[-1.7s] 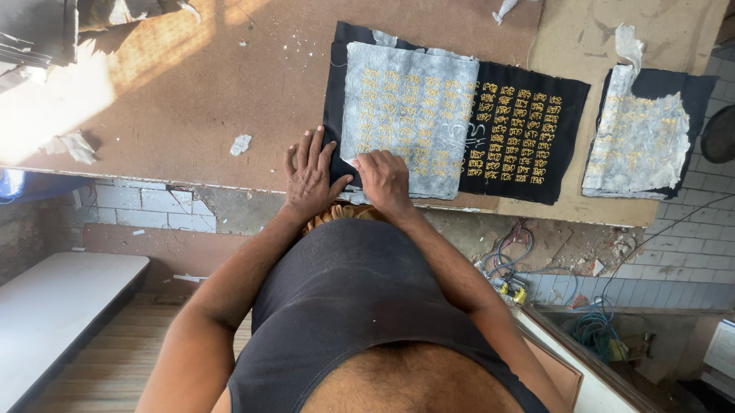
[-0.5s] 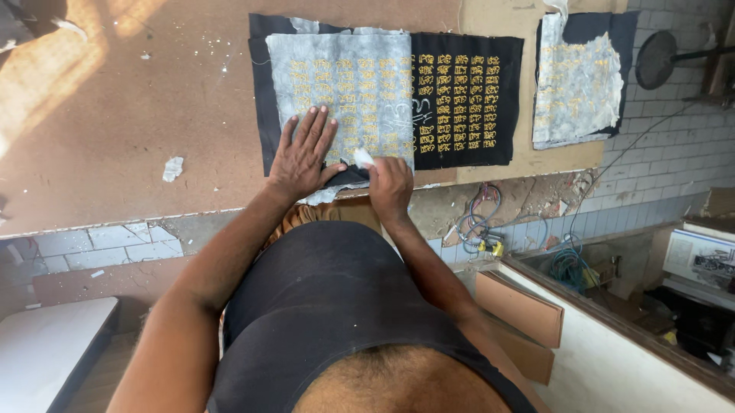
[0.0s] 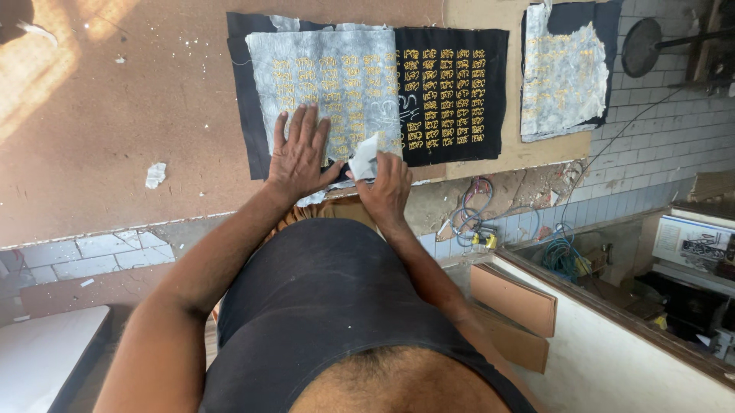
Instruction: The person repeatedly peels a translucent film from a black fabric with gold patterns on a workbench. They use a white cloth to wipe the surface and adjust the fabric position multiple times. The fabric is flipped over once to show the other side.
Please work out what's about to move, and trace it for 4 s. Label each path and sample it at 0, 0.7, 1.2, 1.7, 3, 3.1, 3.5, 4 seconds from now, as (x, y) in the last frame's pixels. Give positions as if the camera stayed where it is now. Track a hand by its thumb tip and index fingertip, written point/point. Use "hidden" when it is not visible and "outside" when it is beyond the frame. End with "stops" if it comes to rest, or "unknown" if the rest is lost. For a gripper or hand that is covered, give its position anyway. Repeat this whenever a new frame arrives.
torn strip of white backing film: (366, 157) (378, 168) (471, 147) hidden hidden hidden hidden hidden
crumpled white backing film: hidden hidden hidden hidden (257, 107) (257, 65) (251, 75) (339, 21)
left hand: (339, 164)/(323, 118) (345, 173)/(336, 119) (350, 167)/(339, 118) (311, 175)/(291, 159) (282, 185)/(265, 165) (283, 186)/(266, 166) (283, 152)/(261, 130) (291, 136)/(273, 126)
right hand: (362, 174)/(379, 157) (401, 170)/(406, 151) (499, 118)/(498, 117) outside (245, 103)/(256, 90) (250, 59)/(262, 55) (243, 76)/(260, 55) (349, 1)/outside

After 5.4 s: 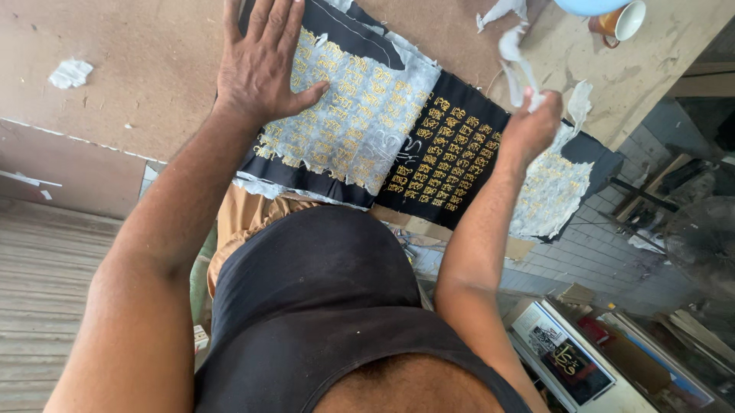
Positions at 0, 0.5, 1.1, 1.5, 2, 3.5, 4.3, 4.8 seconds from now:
crumpled white backing film: (519, 71) (387, 79) (472, 78) (430, 51) (421, 81) (500, 68) (445, 95) (550, 110)
left hand: (324, 86)/(294, 1) (330, 87)/(295, 6) (335, 86)/(298, 5) (351, 81)/(315, 0) (350, 77)/outside (348, 79)/(312, 0) stops
right hand: (521, 93)/(534, 92) (391, 76)/(390, 53) (470, 73)/(485, 61) (434, 65)/(451, 54) (424, 80)/(424, 58) (493, 67)/(505, 49) (430, 84)/(439, 71) (547, 85)/(553, 91)

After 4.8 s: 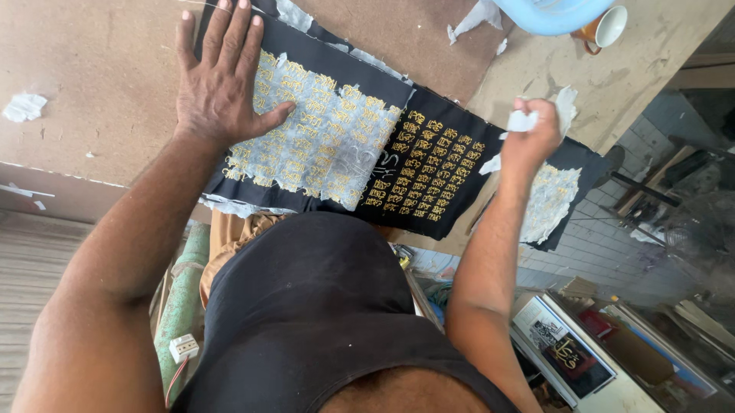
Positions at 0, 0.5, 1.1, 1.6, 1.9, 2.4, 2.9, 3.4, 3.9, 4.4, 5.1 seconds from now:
black fabric sheet with gold embroidery: (303, 124) (303, 124) (303, 124) (303, 124) (303, 124) (324, 125) (321, 122) (315, 126) (426, 154) (431, 151) (451, 176)
left hand: (293, 105)/(253, 20) (285, 114)/(244, 23) (266, 93)/(230, 30) (171, 103)/(159, 68) (159, 185)/(164, 166) (181, 172)/(185, 160) (228, 177)/(198, 148) (289, 194)/(281, 153) (379, 208)/(386, 175) (368, 189)/(376, 163) (275, 161)/(290, 143)
right hand: (518, 96)/(523, 101) outside (367, 140)/(373, 121) (273, 216)/(282, 196) (279, 209)/(284, 199) (275, 210)/(284, 206) (284, 208)/(289, 204) (330, 206)/(316, 171) (488, 182)/(479, 183) (505, 188)/(507, 189) (416, 219)/(433, 212)

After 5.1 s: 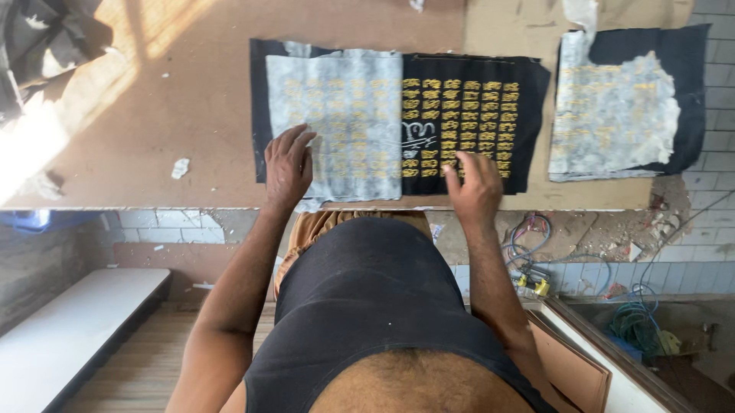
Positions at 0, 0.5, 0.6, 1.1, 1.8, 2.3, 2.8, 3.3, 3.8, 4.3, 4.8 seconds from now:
torn strip of white backing film: hidden hidden (312, 189) (310, 173) (312, 169) (364, 156) (408, 157) (422, 171) (476, 163) (335, 149) (342, 85)
left hand: (308, 151)/(312, 134) (293, 189)/(283, 151) (293, 191)/(283, 153) (299, 195)/(289, 153) (305, 193)/(290, 153) (306, 186)/(291, 145) (354, 194)/(343, 138) (352, 194)/(339, 137) (333, 174)/(319, 158) (325, 192)/(316, 181) (322, 191)/(311, 190)
right hand: (447, 167)/(461, 155) (305, 199)/(306, 185) (307, 194)/(309, 185) (313, 172)/(320, 171) (318, 163)/(324, 165) (343, 184)/(378, 149) (436, 159)/(439, 148) (451, 180)/(452, 172) (494, 160)/(478, 136) (313, 167)/(332, 139) (326, 56)/(338, 60)

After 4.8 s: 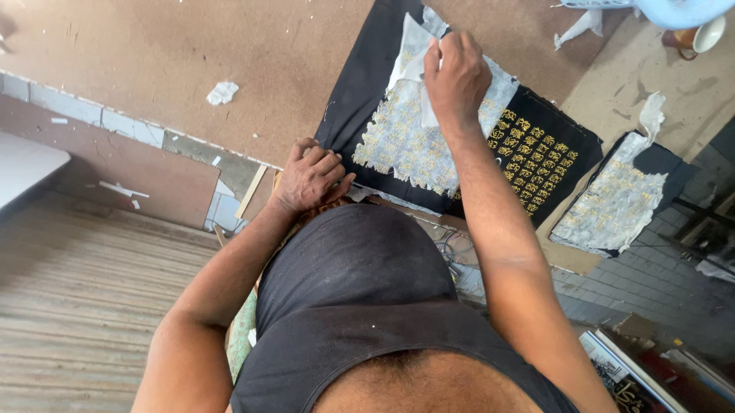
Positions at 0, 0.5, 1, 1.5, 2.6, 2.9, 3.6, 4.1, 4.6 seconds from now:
torn strip of white backing film: (427, 78) (508, 15) (450, 65) (431, 55) (524, 91) (565, 109) hidden hidden hidden
left hand: (352, 177)/(337, 170) (375, 152)/(368, 127) (434, 91)/(422, 27) (434, 88)/(419, 16) (444, 92)/(428, 19) (447, 92)/(428, 19) (436, 93)/(430, 31) (434, 79)/(437, 22) (413, 92)/(396, 39)
right hand: (429, 37)/(439, 51) (508, 2)/outside (439, 63)/(449, 56) (420, 61)/(437, 53) (521, 95)/(533, 95) (563, 109)/(578, 105) outside (507, 185)/(549, 164) (481, 203)/(504, 193)

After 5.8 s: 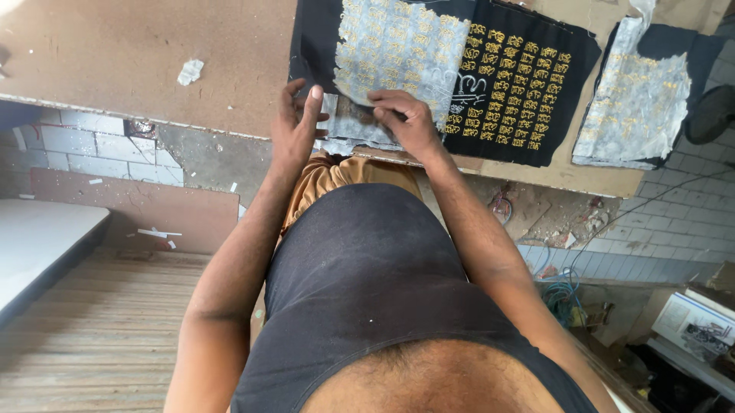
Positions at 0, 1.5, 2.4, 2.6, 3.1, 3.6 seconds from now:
black fabric sheet with gold embroidery: (388, 60) (543, 82) (514, 87) stops
black fabric sheet with gold embroidery: (358, 128) (358, 128) (381, 71) (382, 74) (392, 78) (403, 83)
left hand: (316, 96)/(306, 89) (335, 89)/(295, 70) (292, 81)/(292, 79) (318, 92)/(316, 92) (369, 79)/(362, 81) (372, 46)/(370, 49)
right hand: (374, 114)/(369, 109) (587, 109)/(616, 96) (346, 98)/(346, 107) (360, 96)/(352, 105) (405, 95)/(394, 92) (428, 96)/(404, 81)

